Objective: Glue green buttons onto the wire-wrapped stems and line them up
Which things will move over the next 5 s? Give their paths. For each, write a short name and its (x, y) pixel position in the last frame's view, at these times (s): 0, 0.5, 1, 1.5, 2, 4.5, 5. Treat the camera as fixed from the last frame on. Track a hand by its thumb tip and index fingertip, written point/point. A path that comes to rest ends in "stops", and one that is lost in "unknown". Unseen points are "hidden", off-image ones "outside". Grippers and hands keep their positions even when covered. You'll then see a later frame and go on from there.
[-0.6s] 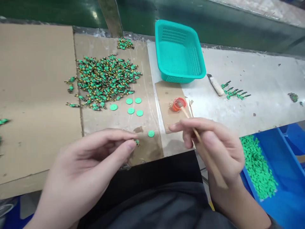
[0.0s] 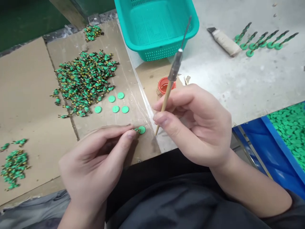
wooden glue stick with needle tip: (170, 88) (164, 86) (158, 91) (127, 88) (126, 93) hidden hidden
left hand: (133, 132)/(130, 129) (135, 133)/(133, 130) (136, 136)/(137, 133) (134, 137)/(135, 135) (133, 139)/(133, 135) (136, 130)/(136, 133) (139, 131)/(139, 129)
right hand: (155, 116)/(154, 112) (155, 115)/(156, 113) (150, 116)/(151, 115) (133, 111)/(145, 122) (130, 114)/(145, 124) unknown

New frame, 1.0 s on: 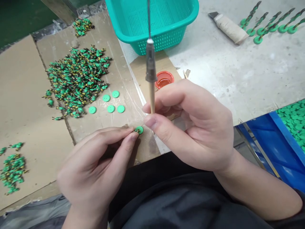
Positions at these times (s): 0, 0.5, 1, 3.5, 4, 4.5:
wooden glue stick with needle tip: (152, 86) (113, 84) (113, 90) hidden hidden hidden
green button base: (139, 130) hidden hidden hidden hidden (132, 138)
green, black and yellow stem figure: (135, 131) hidden hidden hidden hidden (123, 138)
left hand: (133, 137)/(134, 134) (131, 138)/(132, 136) (131, 140)/(130, 136) (133, 130)/(134, 133) (136, 132)/(136, 130) (117, 137)/(115, 137)
right hand: (144, 116)/(145, 114) (124, 111)/(138, 124) (121, 114)/(138, 125) unknown

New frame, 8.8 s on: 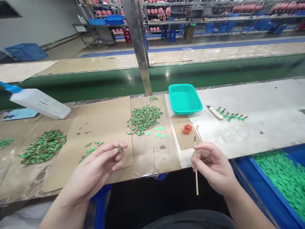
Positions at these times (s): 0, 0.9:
wooden glue stick with needle tip: (196, 167) (158, 127)
green, black and yellow stem figure: (120, 149) (132, 153)
left hand: (121, 148)/(121, 148) (130, 153)/(128, 154)
right hand: (192, 157)/(191, 150) (155, 139)/(156, 141)

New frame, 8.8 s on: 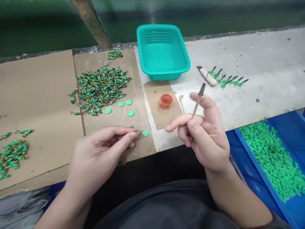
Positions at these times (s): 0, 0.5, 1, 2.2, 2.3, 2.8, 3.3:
wooden glue stick with needle tip: (196, 108) (204, 105) stops
right hand: (189, 120)/(192, 112) (194, 115)/(190, 115) stops

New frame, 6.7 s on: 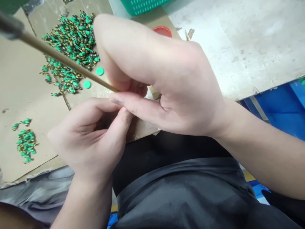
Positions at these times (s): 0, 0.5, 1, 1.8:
green button base: hidden (140, 108) (137, 107) (112, 131)
green, black and yellow stem figure: hidden hidden (133, 108) (98, 129)
left hand: (126, 107)/(125, 110) (129, 105)/(130, 103) (126, 106)/(125, 106) (84, 127)/(79, 127)

